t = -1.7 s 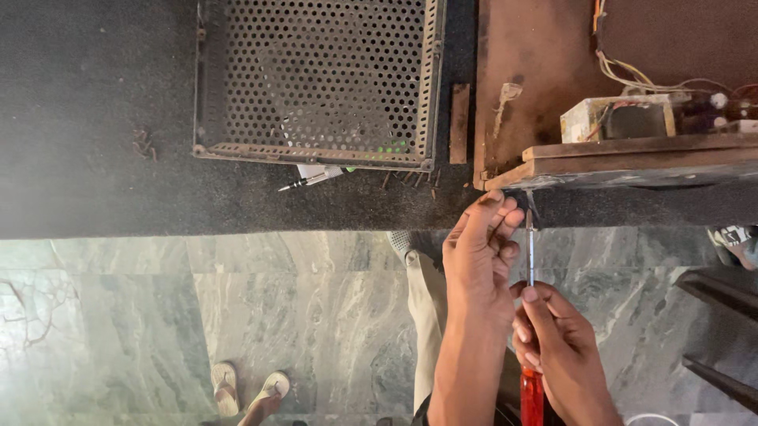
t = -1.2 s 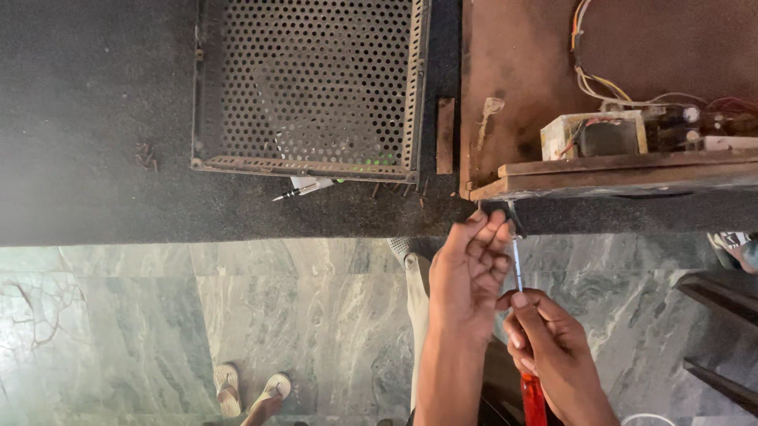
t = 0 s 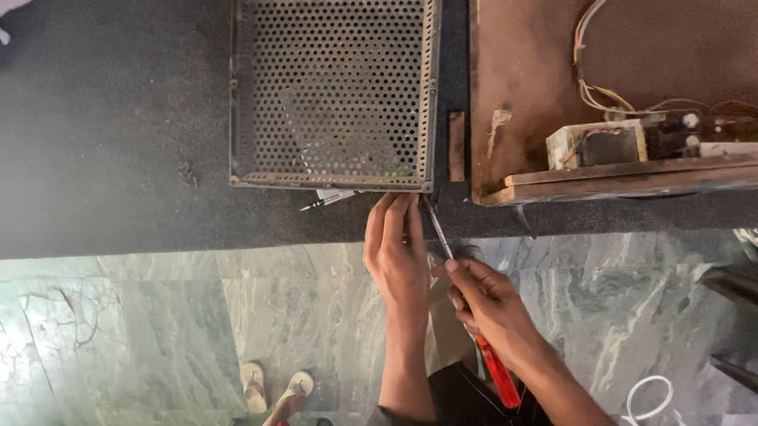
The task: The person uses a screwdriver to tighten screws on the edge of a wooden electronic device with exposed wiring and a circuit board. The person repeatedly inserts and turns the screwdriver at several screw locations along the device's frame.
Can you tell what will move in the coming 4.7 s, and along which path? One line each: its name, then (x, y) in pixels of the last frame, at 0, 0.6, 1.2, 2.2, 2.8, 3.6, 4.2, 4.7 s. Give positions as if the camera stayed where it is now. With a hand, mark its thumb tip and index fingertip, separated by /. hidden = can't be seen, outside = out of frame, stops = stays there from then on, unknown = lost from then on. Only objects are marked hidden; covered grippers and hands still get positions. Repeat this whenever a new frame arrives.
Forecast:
red-handled screwdriver: (469, 303) (524, 338) (517, 319) (509, 316) (500, 328) (511, 328) (507, 329) (505, 342)
rusty screw: hidden (498, 225) (490, 208) (507, 209) (501, 199) (505, 202) (503, 204) (503, 223)
left hand: (409, 202)/(406, 189) (519, 277)/(508, 263) (511, 254)/(500, 247) (520, 354)/(467, 315) (486, 385)/(494, 364) (509, 386)/(512, 356) (523, 377)/(490, 344) (513, 393)/(496, 363)
right hand: (455, 268)/(435, 277) (520, 309)/(493, 293) (518, 294)/(490, 277) (514, 289)/(490, 283) (514, 264)/(498, 270) (514, 241)/(503, 246) (511, 234)/(499, 243) (509, 231)/(498, 239)

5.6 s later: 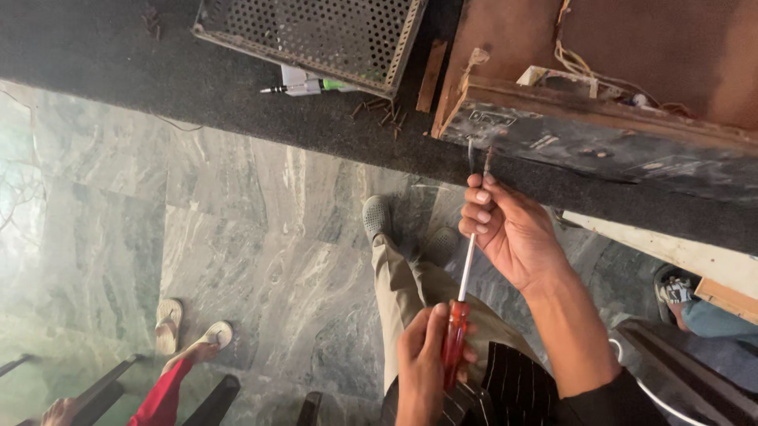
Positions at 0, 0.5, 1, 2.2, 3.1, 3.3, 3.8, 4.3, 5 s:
red-handled screwdriver: (465, 278) (466, 276) (465, 277) (456, 276) (453, 281) (450, 281) (444, 283) stops
rusty screw: (489, 154) (494, 154) (496, 158) (492, 155) (487, 162) stops
left hand: (445, 311)/(458, 313) (461, 310)/(459, 304) (466, 309)/(465, 309) (444, 308)/(454, 307) (439, 311)/(451, 309) (447, 310)/(442, 306) (435, 309)/(443, 307) (440, 313)/(439, 313) (437, 305)/(447, 311)

